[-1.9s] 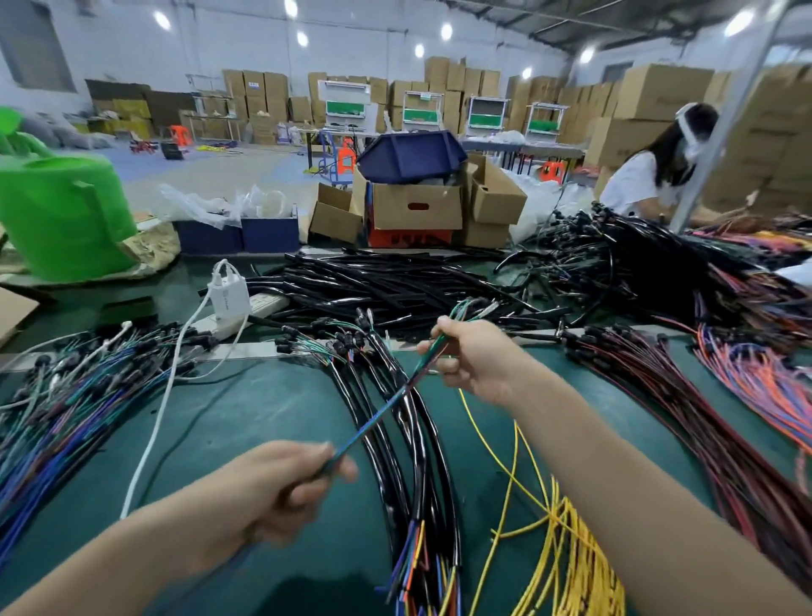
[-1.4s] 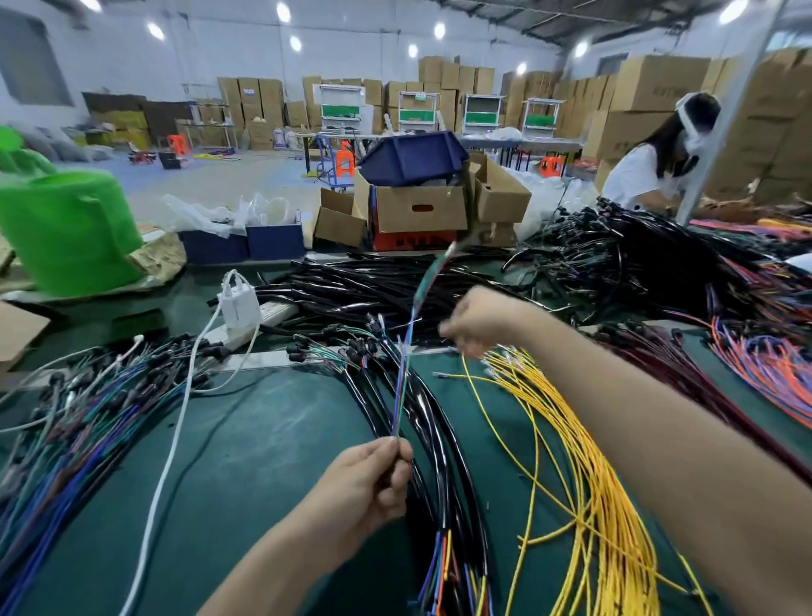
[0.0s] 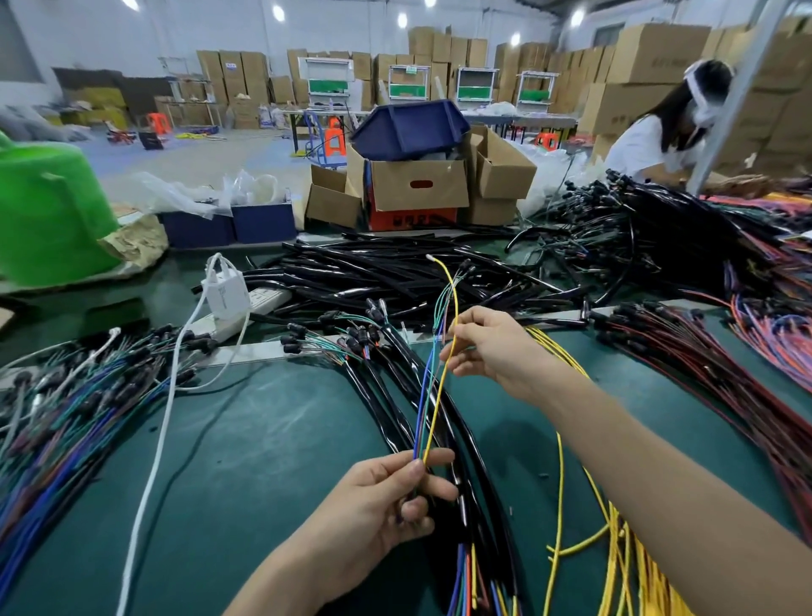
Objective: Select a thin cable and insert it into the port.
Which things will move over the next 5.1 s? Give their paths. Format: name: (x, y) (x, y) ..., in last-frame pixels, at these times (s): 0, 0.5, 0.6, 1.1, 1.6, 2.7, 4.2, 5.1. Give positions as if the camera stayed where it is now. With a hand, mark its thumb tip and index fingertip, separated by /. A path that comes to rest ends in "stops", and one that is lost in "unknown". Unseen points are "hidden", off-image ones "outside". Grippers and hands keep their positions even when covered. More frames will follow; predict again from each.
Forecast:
yellow wire: (447, 366) (446, 362) (460, 368) (479, 373) (463, 374) (388, 375) (398, 377) (407, 377)
red and black wire: hidden hidden hidden hidden hidden (705, 361) (461, 345) (460, 378)
left hand: (428, 466)/(459, 462) (423, 451)/(438, 462) (420, 451)/(440, 461) (422, 452)/(443, 470) (440, 473)/(461, 495) (404, 461)/(423, 456) (415, 458)/(448, 449) (424, 461)/(438, 478)
right hand: (456, 331)/(452, 334) (417, 401)/(416, 400) (431, 391)/(432, 389) (452, 387)/(445, 385) (446, 383)/(434, 384) (692, 377)/(696, 365) (475, 267)/(472, 281) outside

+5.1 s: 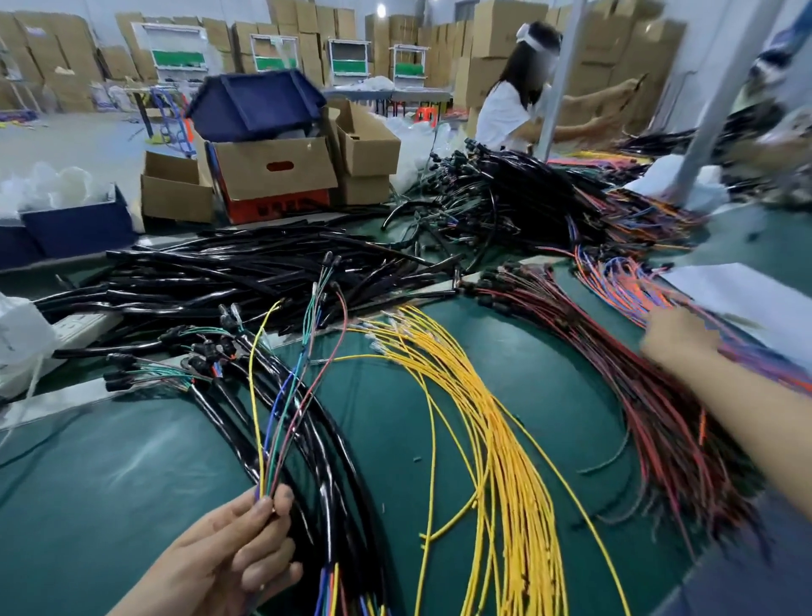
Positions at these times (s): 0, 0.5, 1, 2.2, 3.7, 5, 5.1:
blue and green wire set: (288, 396) (292, 392) (283, 398) (290, 389) (298, 384) (347, 403) (346, 401)
yellow wire: (252, 394) (254, 391) (250, 396) (249, 390) (282, 374) (332, 378) (332, 378)
red and black wire: (317, 381) (320, 377) (312, 386) (318, 382) (332, 337) (355, 374) (356, 375)
orange and blue wire: (672, 318) (674, 306) (671, 218) (613, 192) (329, 390) (408, 406) (409, 410)
orange and blue wire: hidden hidden (632, 329) (512, 317) stops
left hand: (282, 485)/(305, 497) (272, 491)/(281, 507) (268, 485)/(316, 478) (258, 510)/(332, 476) (269, 528)/(286, 532) (176, 483)/(186, 467) (172, 489)/(178, 468)
right hand: (664, 338)/(663, 329) (693, 294)/(698, 285) (688, 203)/(684, 225) (615, 209)/(606, 238) (215, 573)/(210, 494) (254, 470)/(223, 450) (258, 462)/(228, 444)

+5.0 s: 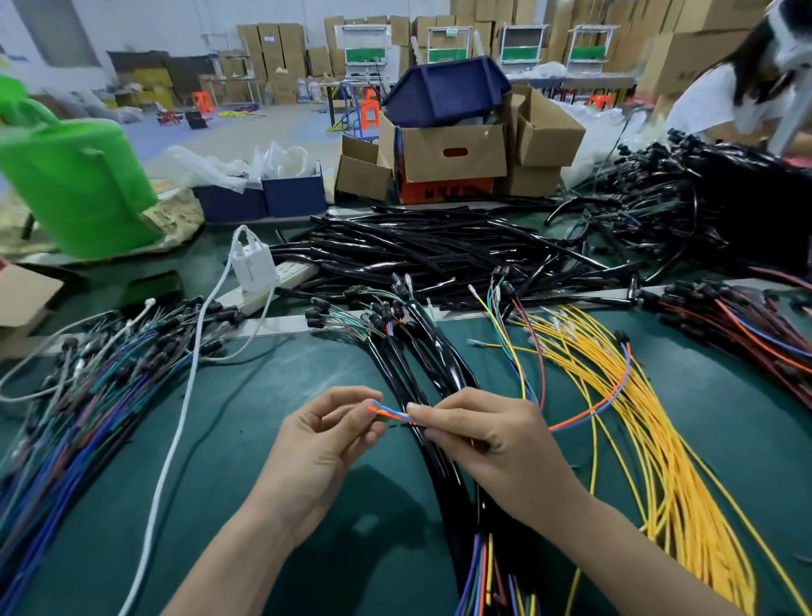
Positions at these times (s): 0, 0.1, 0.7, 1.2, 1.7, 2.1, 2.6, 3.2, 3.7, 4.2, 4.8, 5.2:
blue and green wire set: (527, 387) (527, 385) (526, 383) (539, 397) (552, 410) (555, 414) (556, 403) (558, 395) (574, 407) stops
yellow wire: (515, 359) (517, 360) (516, 360) (520, 365) (532, 373) (529, 369) (531, 368) (536, 357) (553, 369) stops
red and black wire: (540, 362) (542, 362) (542, 367) (548, 374) (555, 378) (556, 378) (564, 386) (565, 368) (578, 376) (580, 377) stops
orange and blue wire: (596, 409) (598, 414) (600, 419) (604, 423) (606, 429) (616, 428) (626, 431) (635, 421) (636, 428) stops
black cable sleeve: hidden hidden hidden hidden hidden hidden hidden hidden hidden hidden (330, 258) (300, 206)
left hand: (374, 413)/(379, 402) (372, 417)/(375, 401) (387, 420)/(396, 387) (398, 429)/(413, 419) (409, 448)/(422, 435) (424, 447)/(428, 446) (429, 469)/(434, 462) (432, 445)/(433, 429) (285, 299)/(310, 270) (272, 296)/(308, 274) (287, 227)/(284, 217) (296, 71)/(292, 49)
right hand: (430, 423)/(408, 398) (434, 418)/(413, 394) (440, 431)/(419, 424) (435, 445)/(425, 426) (420, 438)/(425, 439) (425, 453)/(435, 448) (438, 468)/(442, 457) (441, 443)/(449, 441) stops

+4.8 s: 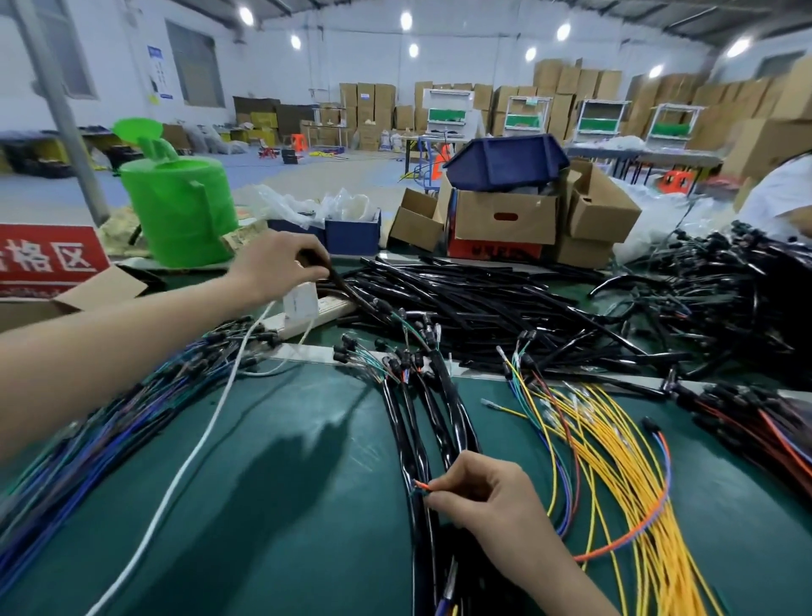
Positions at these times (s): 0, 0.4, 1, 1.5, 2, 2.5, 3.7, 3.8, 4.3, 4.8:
blue and green wire set: (566, 495) (563, 498) (552, 491) (548, 494) (561, 497) (560, 500) (436, 476) (441, 496) (473, 513) (466, 511)
yellow wire: (552, 457) (546, 455) (534, 450) (534, 456) (543, 462) (543, 464) (430, 472) (438, 490) (528, 436) (465, 504)
red and black wire: (577, 470) (572, 471) (560, 464) (558, 468) (567, 475) (569, 480) (558, 455) (557, 458) (551, 451) (540, 444)
orange and blue wire: (628, 536) (628, 540) (614, 537) (603, 541) (613, 542) (613, 541) (599, 508) (595, 502) (596, 502) (582, 470)
black cable sleeve: (362, 302) (323, 269) (281, 460) (283, 471) (283, 479) (280, 470) (244, 476) (256, 483) (276, 550) (175, 552)
left hand: (330, 270)/(329, 261) (336, 169)/(336, 154) (391, 481)/(398, 462) (397, 492)/(411, 471) (395, 494)/(413, 468) (400, 501)/(421, 473) (381, 467)/(388, 465) (409, 491)/(413, 483) (463, 512)/(458, 501) (454, 508)/(447, 505)
right hand: (427, 503)/(434, 504) (426, 504)/(433, 502) (419, 490)/(414, 473) (413, 487)/(414, 492) (418, 503)/(418, 505) (415, 499)/(419, 501) (473, 449)/(464, 443) (460, 460)/(448, 448) (466, 447)/(442, 429) (471, 440)/(463, 435)

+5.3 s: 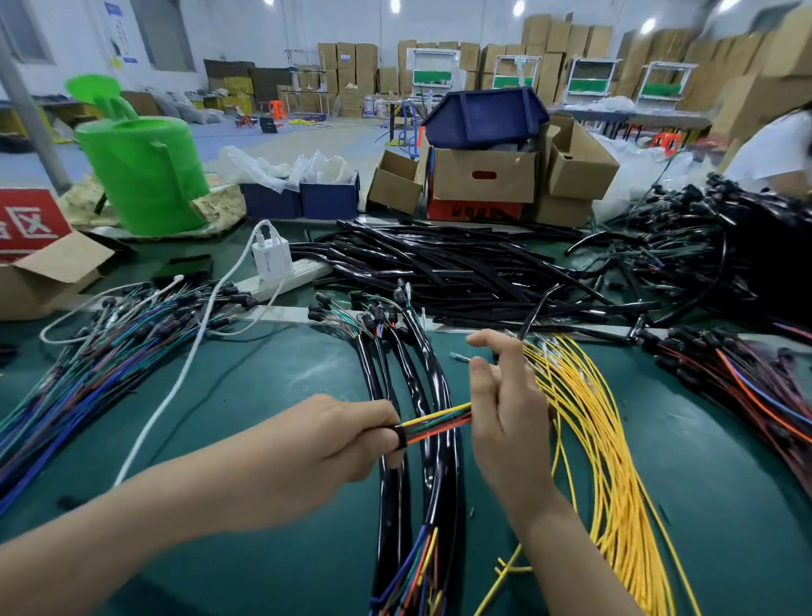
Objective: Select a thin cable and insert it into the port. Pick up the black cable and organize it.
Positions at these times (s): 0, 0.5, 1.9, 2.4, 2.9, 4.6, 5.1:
blue and green wire set: (438, 423) (463, 423) (467, 420) hidden hidden hidden hidden
yellow wire: (434, 415) (452, 418) hidden (484, 365) (489, 366) (482, 367) (482, 367)
red and black wire: (440, 427) (472, 415) hidden hidden hidden hidden hidden
orange and blue wire: (438, 432) (467, 433) (472, 420) hidden hidden hidden hidden
black cable sleeve: (398, 437) (431, 438) (387, 445) (383, 452) (420, 440) hidden hidden
left hand: (394, 427)/(392, 462) (432, 427)/(433, 469) (382, 449)/(349, 494) (383, 443)/(347, 483) (431, 422)/(396, 455) unknown
right hand: (479, 357)/(465, 341) (514, 353)/(462, 380) (498, 357)/(448, 376) (435, 419)/(419, 398) (427, 429)/(424, 390) unknown

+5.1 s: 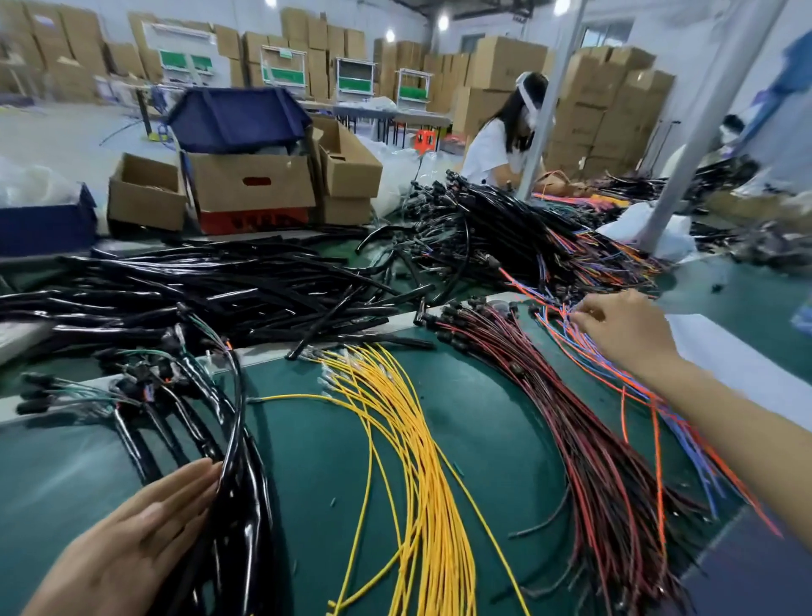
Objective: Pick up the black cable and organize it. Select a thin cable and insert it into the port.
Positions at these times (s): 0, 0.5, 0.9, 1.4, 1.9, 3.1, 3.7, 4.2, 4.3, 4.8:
blue and green wire set: hidden hidden hidden outside outside outside outside (42, 565) (91, 562) (177, 460)

